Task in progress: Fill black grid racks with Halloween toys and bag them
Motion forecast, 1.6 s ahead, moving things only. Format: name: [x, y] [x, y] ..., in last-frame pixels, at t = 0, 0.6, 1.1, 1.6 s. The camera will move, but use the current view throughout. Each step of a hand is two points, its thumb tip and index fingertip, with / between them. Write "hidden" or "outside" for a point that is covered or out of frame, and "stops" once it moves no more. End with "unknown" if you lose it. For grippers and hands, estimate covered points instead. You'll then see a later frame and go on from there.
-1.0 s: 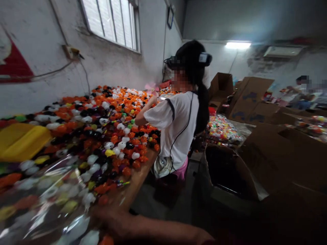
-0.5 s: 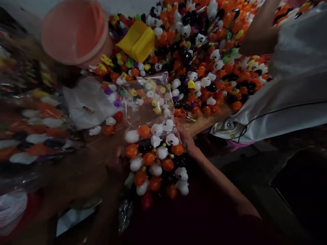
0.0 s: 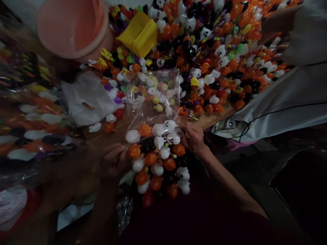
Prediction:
left hand: [125, 149]/[124, 149] [131, 166]/[130, 168] [138, 180]/[141, 184] [139, 178]/[140, 182]
right hand: [180, 131]/[176, 128] [187, 149]/[186, 149] [195, 162]/[194, 163] [192, 155]/[191, 156]

